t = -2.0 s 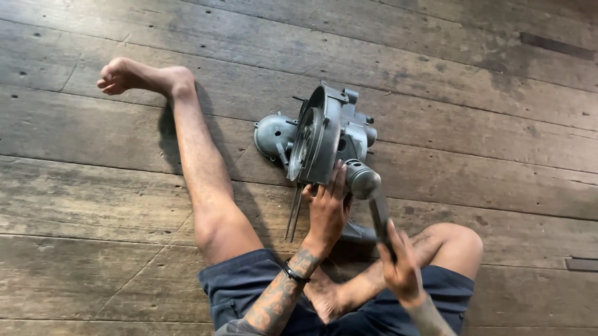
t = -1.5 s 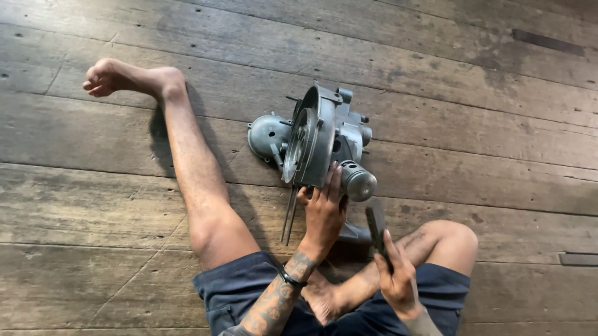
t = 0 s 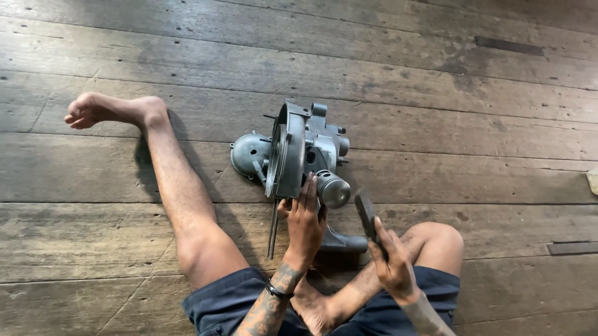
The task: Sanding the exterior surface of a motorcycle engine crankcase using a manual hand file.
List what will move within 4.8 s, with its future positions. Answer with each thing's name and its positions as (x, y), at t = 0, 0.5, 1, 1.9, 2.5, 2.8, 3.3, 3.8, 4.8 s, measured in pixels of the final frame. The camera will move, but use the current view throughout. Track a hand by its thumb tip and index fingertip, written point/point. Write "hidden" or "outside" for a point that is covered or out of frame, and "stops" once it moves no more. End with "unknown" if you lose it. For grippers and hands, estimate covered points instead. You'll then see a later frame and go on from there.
flat metal hand file: (369, 222) (358, 221) (364, 215) (459, 156) (447, 129) (442, 124) (433, 124) (434, 144) (430, 128)
grey engine crankcase with piston: (304, 156) (304, 152) (313, 158) (330, 146) (333, 136) (331, 135) (332, 136) (332, 138) (324, 140)
left hand: (326, 203)/(314, 178) (324, 201)/(313, 175) (327, 206)/(316, 178) (329, 207)/(318, 183) (330, 211)/(318, 182) (331, 209)/(319, 182) (334, 209)/(321, 182) (329, 213)/(321, 182) (326, 215)/(317, 185)
right hand: (369, 245)/(372, 218) (364, 250)/(365, 223) (367, 241)/(368, 215) (458, 167)/(466, 153) (455, 138)/(452, 126) (450, 131)/(446, 122) (445, 130)/(438, 123) (444, 153)/(437, 140) (440, 137)/(431, 125)

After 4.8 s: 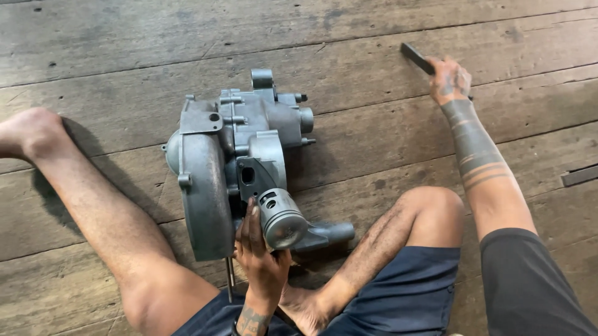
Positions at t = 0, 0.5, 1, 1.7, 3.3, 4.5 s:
flat metal hand file: (423, 63) (377, 100) (438, 103) (283, 214) (268, 205) (416, 72)
grey engine crankcase with piston: (243, 165) (231, 181) (234, 185) (223, 167) (225, 156) (225, 156)
left hand: (281, 233)/(257, 210) (280, 231)/(253, 210) (283, 230)/(257, 209) (270, 183)/(241, 165) outside outside
right hand: (436, 76)/(426, 59) (394, 111)/(383, 96) (445, 120)/(444, 99) (296, 247)/(287, 213) (287, 240)/(285, 208) (424, 84)/(419, 68)

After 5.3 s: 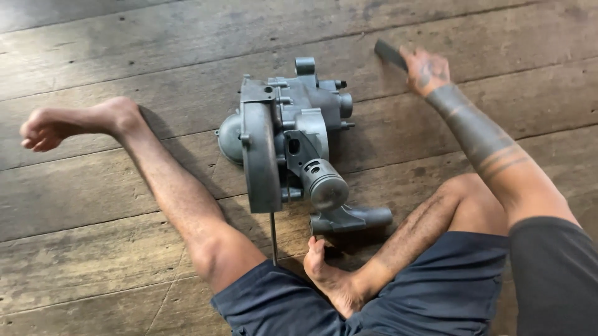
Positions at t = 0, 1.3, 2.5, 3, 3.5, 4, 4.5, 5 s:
flat metal hand file: (396, 59) (515, 30) (339, 185) (351, 226) (340, 244) (318, 234) (316, 230) (301, 196)
grey engine crankcase with piston: (291, 143) (291, 143) (282, 143) (277, 143) (273, 163) (261, 154) (262, 164) (258, 168)
left hand: (37, 138)/(27, 147) (23, 152)/(32, 156) (17, 149)/(30, 147) outside/(3, 148) (2, 165)/(19, 164) outside/(3, 158) outside/(5, 164) outside
right hand: (412, 69)/(405, 53) (523, 54)/(527, 36) (347, 230)/(350, 193) (357, 261)/(361, 236) (351, 283)/(349, 251) (337, 272)/(332, 248) (330, 267)/(326, 239) (317, 234)/(312, 206)

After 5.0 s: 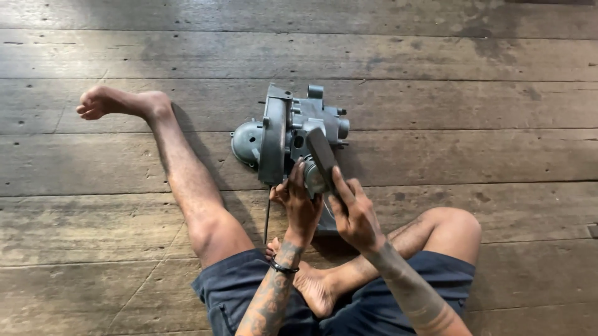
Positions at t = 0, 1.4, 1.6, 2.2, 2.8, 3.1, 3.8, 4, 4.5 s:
flat metal hand file: (325, 163) (348, 191) (333, 150) (335, 189) (325, 164) (333, 208) (362, 139) (344, 223) (327, 179)
grey engine crankcase with piston: (294, 138) (301, 126) (298, 124) (298, 126) (297, 134) (298, 139) stops
left hand: (91, 107)/(80, 112) (61, 107)/(71, 110) (60, 105)/(66, 106) (56, 104)/(67, 109) (80, 109)/(77, 110) (82, 113)/(82, 116) (86, 118)/(82, 117) (85, 122)/(78, 123) (81, 114)/(78, 121)
right hand: (332, 201)/(334, 170) (355, 229)/(355, 196) (344, 196)/(344, 162) (341, 225)/(342, 194) (330, 203)/(332, 170) (337, 244)/(339, 214) (360, 191)/(367, 155) (346, 258)/(348, 230) (336, 220)/(336, 188)

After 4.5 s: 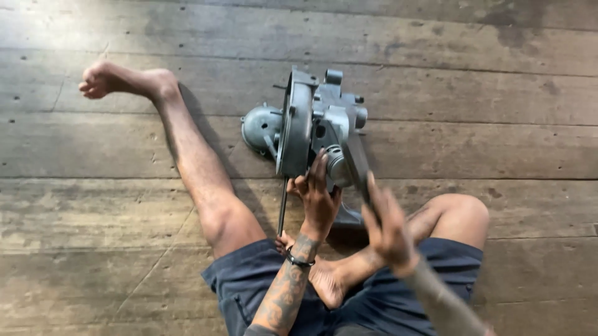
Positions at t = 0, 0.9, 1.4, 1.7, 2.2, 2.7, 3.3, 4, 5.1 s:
flat metal hand file: (357, 168) (350, 237) (353, 219) (342, 168) (342, 194) (349, 209) (349, 201) (331, 147) (347, 193)
grey engine crankcase with piston: (315, 128) (312, 130) (313, 133) (313, 137) (313, 138) (313, 131) (305, 134) (302, 135) (302, 129)
left hand: (92, 81)/(81, 90) (93, 83)/(86, 87) (85, 84)/(83, 91) (94, 83)/(87, 90) (89, 89)/(85, 91) (87, 87)/(80, 91) (84, 80)/(80, 88) (83, 86)/(76, 92) (66, 90)/(65, 100)
right hand: (364, 211)/(368, 178) (350, 270)/(358, 243) (349, 256)/(358, 223) (339, 211)/(349, 173) (340, 233)/(347, 198) (347, 245)/(353, 213) (349, 235)/(355, 203) (339, 190)/(342, 154) (349, 228)/(354, 196)

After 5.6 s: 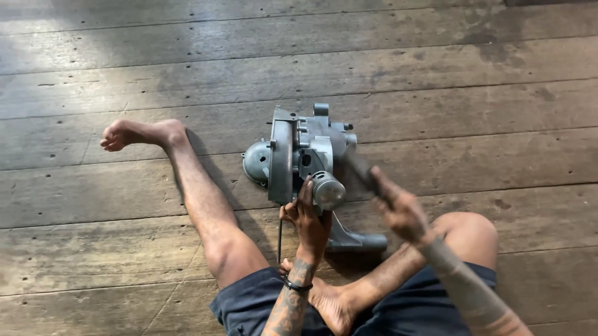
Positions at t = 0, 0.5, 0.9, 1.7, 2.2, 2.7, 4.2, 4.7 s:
flat metal hand file: (364, 175) (345, 197) (386, 187) (407, 221) (396, 231) (376, 223) (347, 172) (356, 191)
grey engine crankcase with piston: (302, 158) (294, 155) (300, 148) (299, 151) (300, 145) (289, 144) (289, 151) (289, 145)
left hand: (109, 138)/(102, 146) (118, 136)/(104, 144) (125, 133)/(114, 140) (308, 182)/(290, 161) (309, 180)/(291, 160) (316, 178)/(284, 160) (321, 185)/(296, 165) (318, 185)/(296, 163)
right hand: (378, 204)/(376, 170) (362, 222)/(353, 195) (388, 203)/(389, 178) (410, 228)/(415, 208) (403, 237)/(403, 218) (386, 222)/(383, 210) (353, 186)/(353, 176) (359, 210)/(364, 189)

